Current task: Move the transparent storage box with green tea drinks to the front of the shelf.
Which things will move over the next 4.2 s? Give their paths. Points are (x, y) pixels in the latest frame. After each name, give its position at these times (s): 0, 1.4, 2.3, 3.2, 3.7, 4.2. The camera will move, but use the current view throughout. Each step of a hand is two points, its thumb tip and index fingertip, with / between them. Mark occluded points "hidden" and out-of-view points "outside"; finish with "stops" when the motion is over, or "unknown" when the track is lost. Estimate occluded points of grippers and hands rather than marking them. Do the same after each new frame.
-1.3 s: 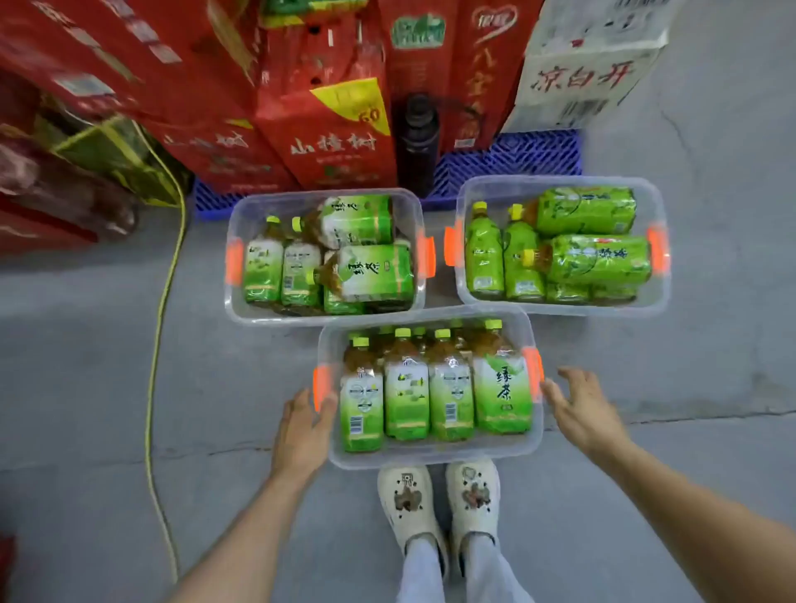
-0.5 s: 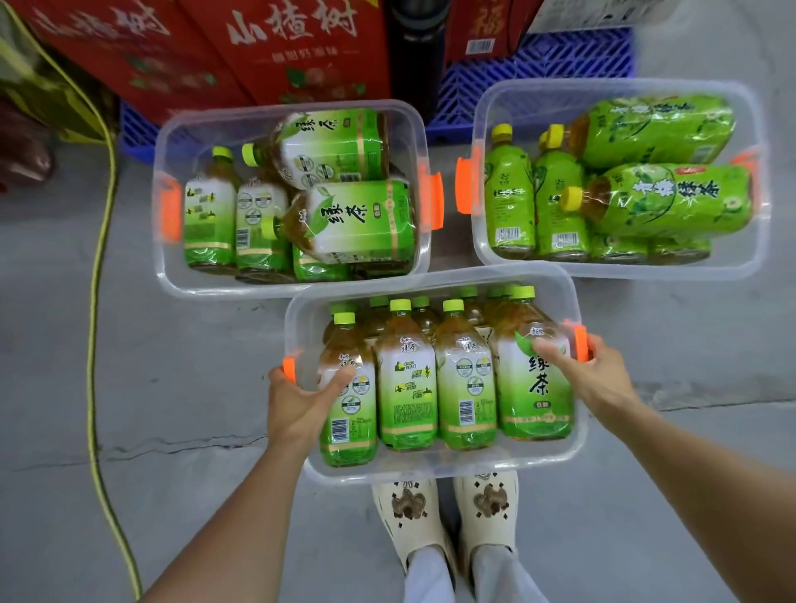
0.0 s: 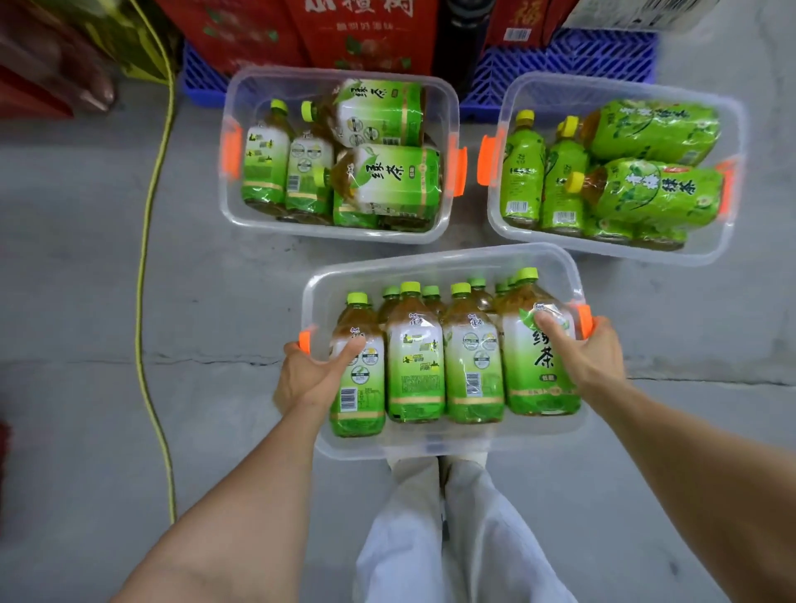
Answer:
clear storage box of white-and-green tea bottles: (445, 352) outside outside outside outside outside

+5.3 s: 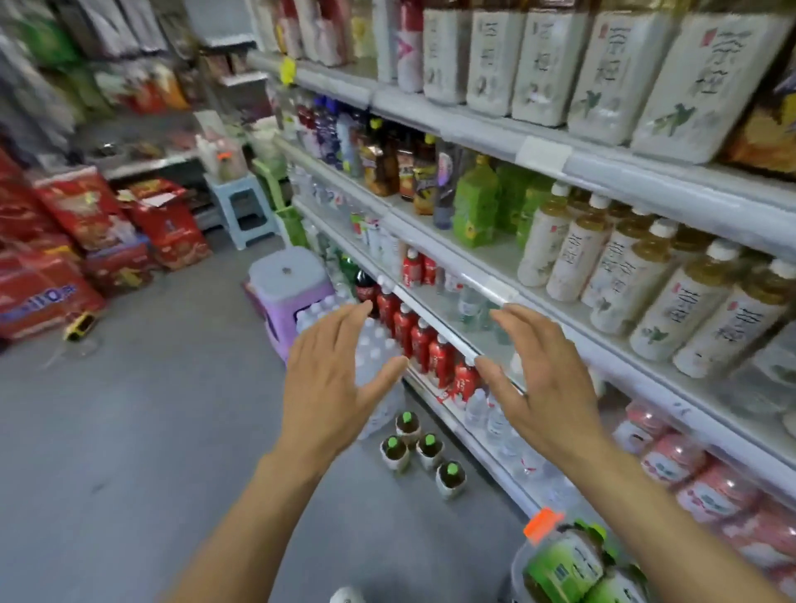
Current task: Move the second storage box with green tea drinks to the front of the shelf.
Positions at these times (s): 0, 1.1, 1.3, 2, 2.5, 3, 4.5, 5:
left hand: (403, 355)/(371, 311) outside outside outside outside outside outside outside
right hand: (484, 354)/(494, 320) outside outside outside outside outside outside outside

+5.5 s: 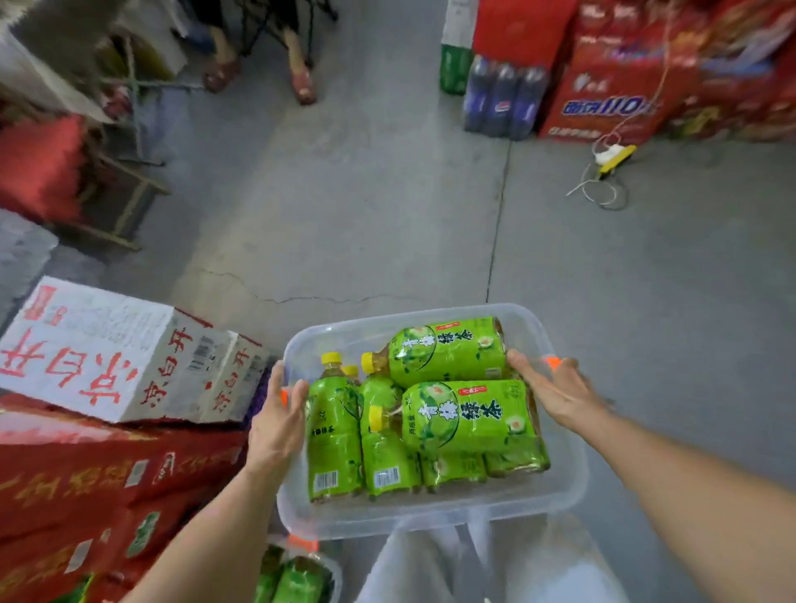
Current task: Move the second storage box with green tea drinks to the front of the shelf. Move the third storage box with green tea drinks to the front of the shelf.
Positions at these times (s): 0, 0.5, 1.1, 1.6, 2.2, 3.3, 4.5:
clear storage box of yellow-capped green tea bottles: (429, 419) (731, 457) outside outside outside outside hidden
left hand: (304, 380)/(279, 359) (623, 331)/(589, 299) outside outside outside outside unknown
right hand: (512, 350)/(551, 361) outside outside outside outside outside unknown

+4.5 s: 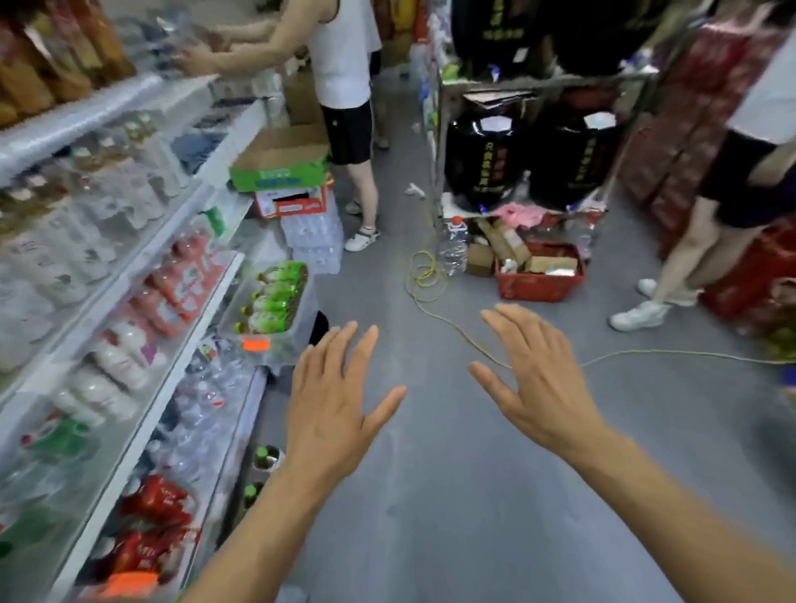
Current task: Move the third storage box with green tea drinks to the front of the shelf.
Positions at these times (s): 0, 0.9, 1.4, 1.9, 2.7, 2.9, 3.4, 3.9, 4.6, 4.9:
left hand: (398, 383)/(368, 337) outside outside outside outside outside outside outside outside outside
right hand: (475, 361)/(487, 322) outside outside outside outside outside outside outside outside outside

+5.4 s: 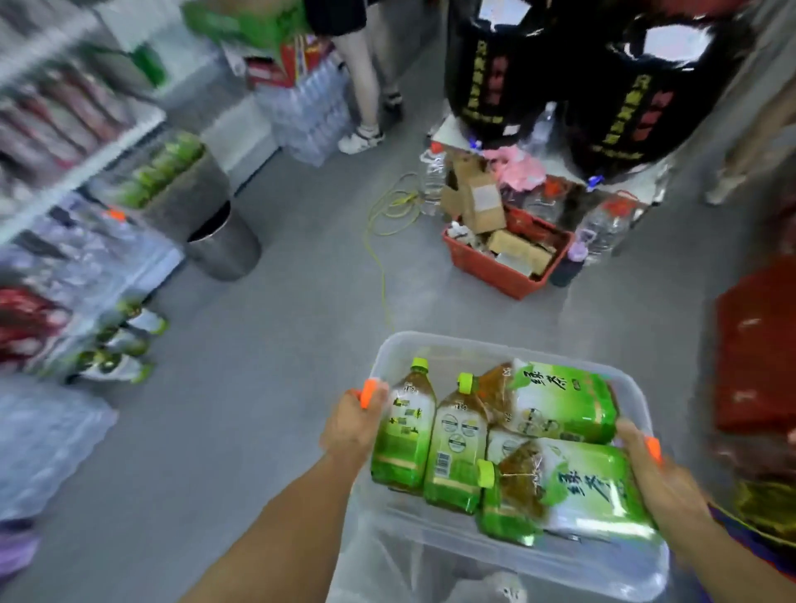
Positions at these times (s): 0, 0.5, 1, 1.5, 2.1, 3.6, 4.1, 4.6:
clear storage box of white-and-green tea bottles: (512, 460) (257, 337) (112, 346) outside outside outside outside outside
green tea bottle with white-and-green label: (575, 487) (331, 338) (199, 311) outside outside outside outside outside
green tea bottle with white-and-green label: (547, 402) (280, 285) (113, 296) outside outside outside outside outside
left hand: (384, 379)/(375, 417) (146, 342)/(150, 380) (24, 428)/(33, 458) outside outside outside outside outside
right hand: (624, 419)/(622, 478) (327, 270)/(369, 307) (149, 256)/(218, 270) outside/(9, 433) outside outside outside outside

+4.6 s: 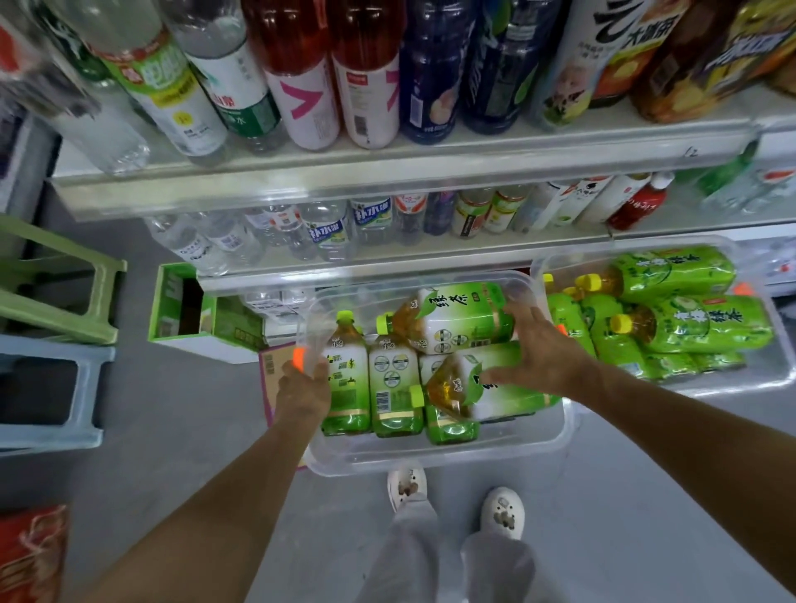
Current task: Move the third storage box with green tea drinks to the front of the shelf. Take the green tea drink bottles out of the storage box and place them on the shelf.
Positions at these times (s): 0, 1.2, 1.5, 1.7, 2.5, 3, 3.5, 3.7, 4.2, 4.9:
green tea bottle with white-and-green label: (488, 383) (412, 399) (394, 396) (396, 395) (395, 366) (323, 142) hidden hidden hidden hidden
green tea bottle with white-and-green label: (454, 317) (443, 322) (444, 336) (448, 336) (474, 340) (560, 139) hidden hidden hidden hidden
left hand: (321, 360)/(296, 365) (414, 363)/(359, 370) (392, 363)/(347, 370) (389, 362)/(350, 368) (401, 334)/(363, 317) outside/(290, 10) unknown
right hand: (480, 378)/(505, 299) (454, 291)/(465, 281) (430, 319)/(457, 301) (434, 326)/(469, 322) (468, 357)/(475, 323) (550, 155)/(536, 114) unknown

